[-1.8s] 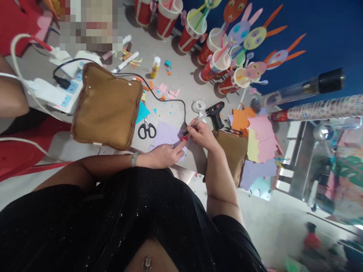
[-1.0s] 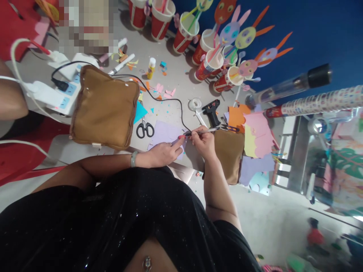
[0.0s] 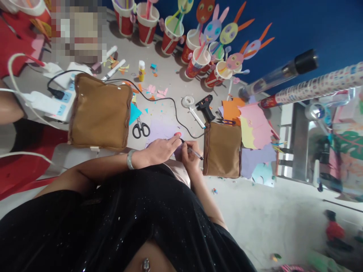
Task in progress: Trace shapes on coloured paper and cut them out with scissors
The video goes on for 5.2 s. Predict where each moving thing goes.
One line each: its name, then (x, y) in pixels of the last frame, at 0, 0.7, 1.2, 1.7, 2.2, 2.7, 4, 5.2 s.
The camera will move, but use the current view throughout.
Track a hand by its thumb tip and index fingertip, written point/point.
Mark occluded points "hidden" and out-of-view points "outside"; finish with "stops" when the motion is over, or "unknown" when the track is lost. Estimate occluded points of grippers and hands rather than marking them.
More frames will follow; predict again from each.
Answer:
pen with black grip: (192, 150) (184, 161) (180, 159) (181, 158) (184, 158) (188, 153) (194, 147) (198, 142)
small red cap: (178, 135) (178, 135) (178, 135) (178, 135) (178, 134) (179, 134) (178, 134) (186, 135)
left hand: (171, 147)/(177, 142) (171, 147)/(185, 138) (172, 146)/(185, 139) (172, 148)/(183, 139) (169, 147)/(180, 138) (166, 146)/(178, 135) (167, 147)/(179, 134) (167, 149)/(178, 139)
right hand: (183, 143)/(183, 144) (177, 151)/(174, 149) (176, 151)/(172, 145) (176, 151)/(174, 144) (177, 149)/(176, 147) (180, 146)/(179, 144) (186, 141)/(185, 141) (184, 136)/(188, 132)

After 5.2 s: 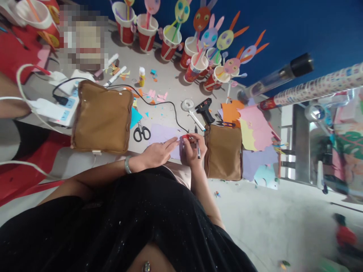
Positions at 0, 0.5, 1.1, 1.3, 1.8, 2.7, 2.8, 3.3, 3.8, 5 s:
pen with black grip: (198, 144) (196, 146) (192, 145) (192, 145) (191, 144) (189, 154) (188, 153) (186, 155) (183, 153) (193, 146)
left hand: (167, 152)/(178, 142) (169, 153)/(173, 150) (168, 153)/(172, 151) (169, 153)/(173, 150) (172, 149)/(180, 145) (171, 148)/(174, 148) stops
right hand: (184, 139)/(188, 135) (183, 141)/(186, 136) (181, 141)/(183, 136) (181, 141)/(183, 136) (181, 142)/(185, 135) (183, 152)/(185, 145) (182, 152)/(183, 146) (181, 153)/(182, 147) (179, 153)/(179, 146) (185, 145)/(188, 138)

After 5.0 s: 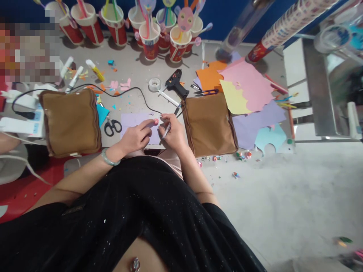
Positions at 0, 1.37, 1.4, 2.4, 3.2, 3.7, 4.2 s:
pen with black grip: (169, 126) (168, 126) (168, 126) (181, 135) (166, 137) stops
left hand: (147, 136)/(150, 135) (149, 135)/(152, 134) (149, 135)/(153, 133) (147, 132)/(157, 123) (149, 124)/(157, 124) stops
right hand: (161, 127)/(161, 119) (155, 124)/(159, 120) (155, 124)/(159, 120) (174, 129)/(172, 121) (157, 134)/(156, 131) (155, 133)/(153, 132) (156, 132)/(156, 132)

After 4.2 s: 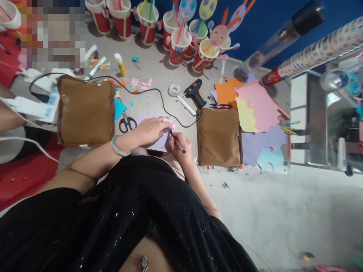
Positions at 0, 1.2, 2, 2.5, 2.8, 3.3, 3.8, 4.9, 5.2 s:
pen with black grip: (178, 141) (186, 139) (187, 138) (190, 136) (193, 117) (175, 108) (174, 107) (190, 117) (192, 121)
left hand: (162, 128)/(171, 128) (160, 129)/(171, 128) (159, 130)/(171, 128) (161, 134)/(172, 127) (164, 142)/(171, 128) stops
right hand: (171, 136)/(169, 136) (176, 134)/(176, 134) (178, 133)/(178, 133) (182, 131)/(182, 131) (181, 117)/(183, 119) (171, 114)/(171, 114) (171, 115)/(170, 116) (180, 119)/(182, 121) (180, 121)/(183, 124)

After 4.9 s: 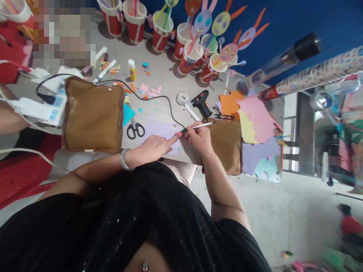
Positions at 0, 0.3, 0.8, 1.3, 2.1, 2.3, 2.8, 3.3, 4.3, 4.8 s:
pen with black grip: (198, 127) (200, 131) (199, 139) (198, 143) (204, 146) (205, 146) (186, 144) (178, 145) (181, 143) (182, 143)
brown square cushion: (94, 116) (94, 116) (94, 116) (94, 116) (94, 116) (94, 116) (94, 116) (94, 116) (94, 116) (86, 118)
left hand: (169, 148)/(178, 134) (170, 148)/(178, 134) (169, 148)/(178, 133) (169, 148)/(178, 134) (169, 149)/(178, 133) (168, 150)/(178, 136) (168, 149)/(170, 144) (166, 154)/(168, 148) (139, 118)/(137, 114) (116, 105)/(117, 91)
right hand: (188, 128)/(189, 130) (188, 130)/(190, 133) (189, 135)/(190, 138) (188, 138)/(188, 140) (197, 137)/(197, 141) (198, 139)/(197, 135) (175, 143)/(179, 133) (175, 143)/(170, 135) (173, 142)/(173, 133) (174, 142)/(174, 134)

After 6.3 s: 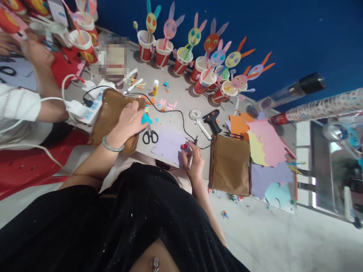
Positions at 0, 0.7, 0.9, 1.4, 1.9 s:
left hand: (146, 123)/(141, 118) (138, 117)/(141, 116) (139, 116)/(141, 117) (141, 118)/(142, 118) (164, 159)/(165, 159)

